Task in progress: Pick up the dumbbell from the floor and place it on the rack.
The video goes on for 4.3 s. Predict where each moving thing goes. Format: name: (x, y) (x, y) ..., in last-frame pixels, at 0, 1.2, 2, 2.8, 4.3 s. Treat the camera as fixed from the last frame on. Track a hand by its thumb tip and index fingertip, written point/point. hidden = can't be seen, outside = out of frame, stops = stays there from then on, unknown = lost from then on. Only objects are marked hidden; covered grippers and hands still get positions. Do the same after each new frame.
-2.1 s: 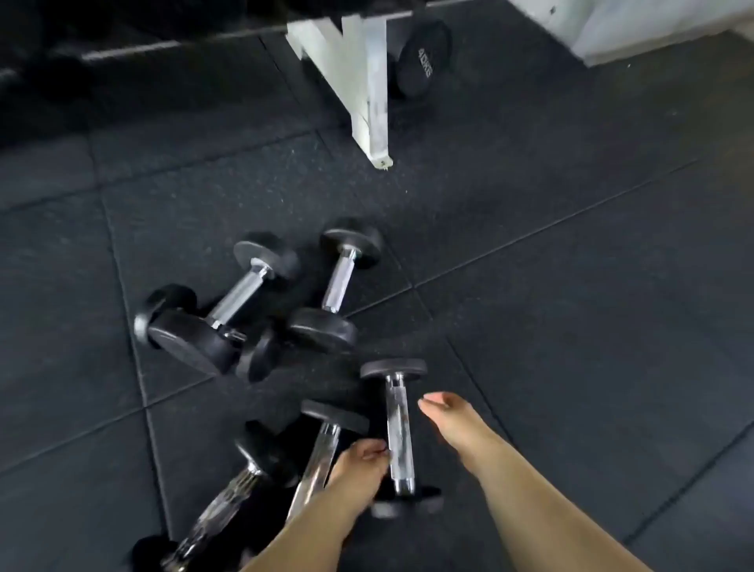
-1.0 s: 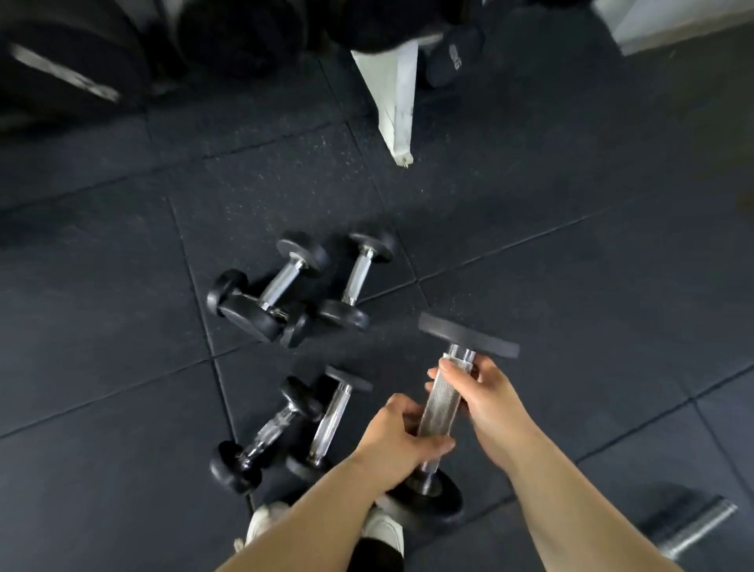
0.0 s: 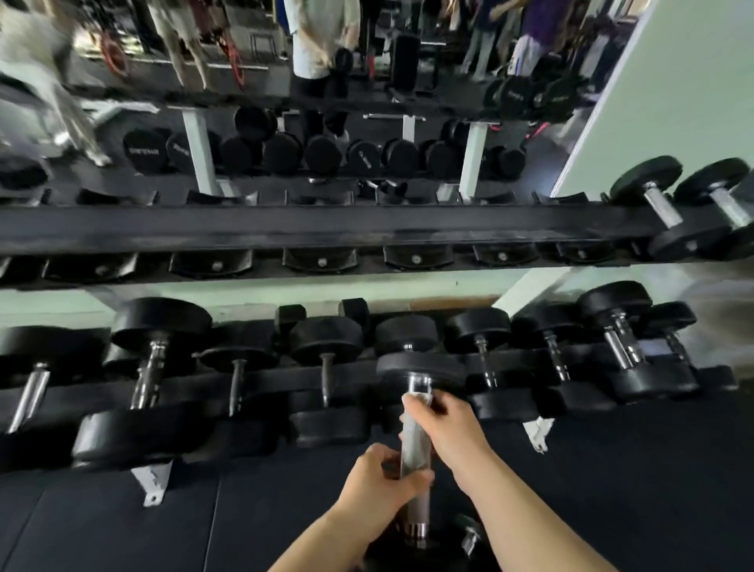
small thin-plated dumbbell with straight handle: (416, 454) (411, 222) stops
left hand: (429, 460)/(408, 453) (418, 219)/(409, 222) (412, 226)/(407, 225) (379, 494)/(386, 504) outside
right hand: (398, 397)/(400, 405) (399, 194)/(403, 206) (408, 209)/(415, 211) (526, 529)/(519, 522) outside

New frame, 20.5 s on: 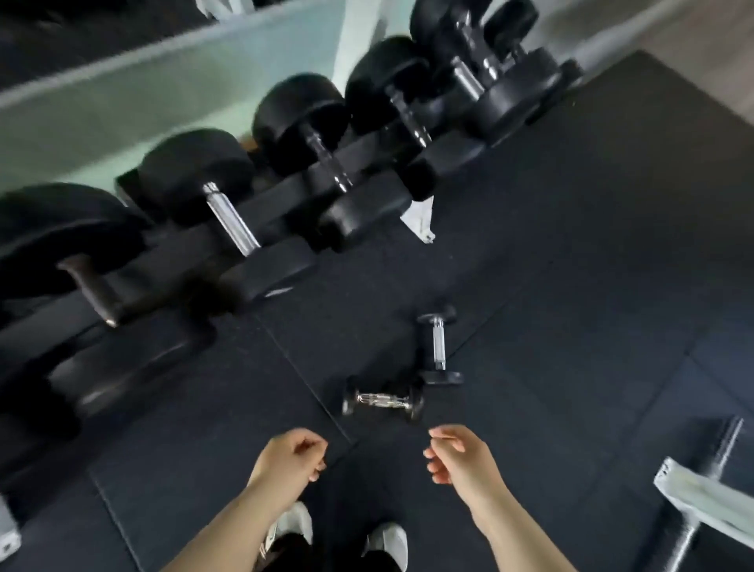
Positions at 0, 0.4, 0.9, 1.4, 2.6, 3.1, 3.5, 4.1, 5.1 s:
left hand: (320, 445)/(331, 453) (379, 398)/(382, 380) (370, 402)/(372, 388) (371, 422)/(365, 407) unknown
right hand: (435, 443)/(425, 439) (392, 411)/(386, 411) (384, 395)/(381, 396) (377, 397)/(378, 399) unknown

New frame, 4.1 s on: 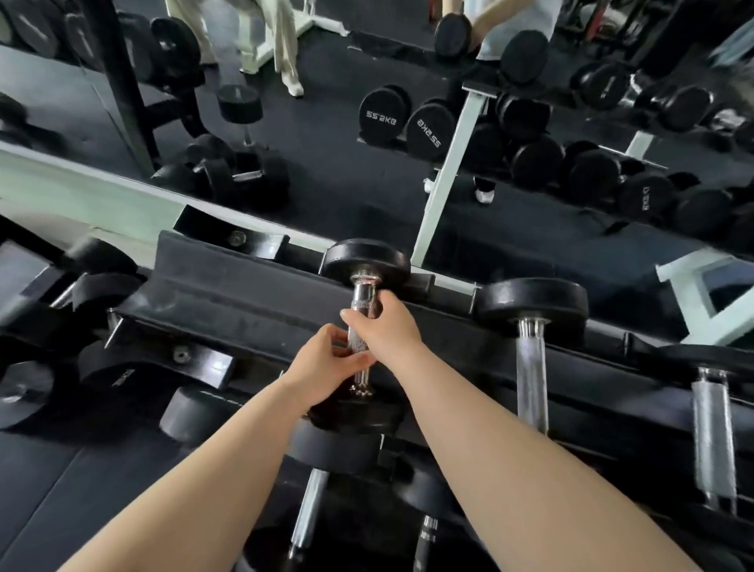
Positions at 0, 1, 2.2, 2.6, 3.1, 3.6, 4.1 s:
left hand: (373, 351)/(354, 339) (364, 344)/(350, 324) outside outside outside outside outside
right hand: (342, 307)/(359, 303) (405, 333)/(415, 317) outside outside outside outside outside

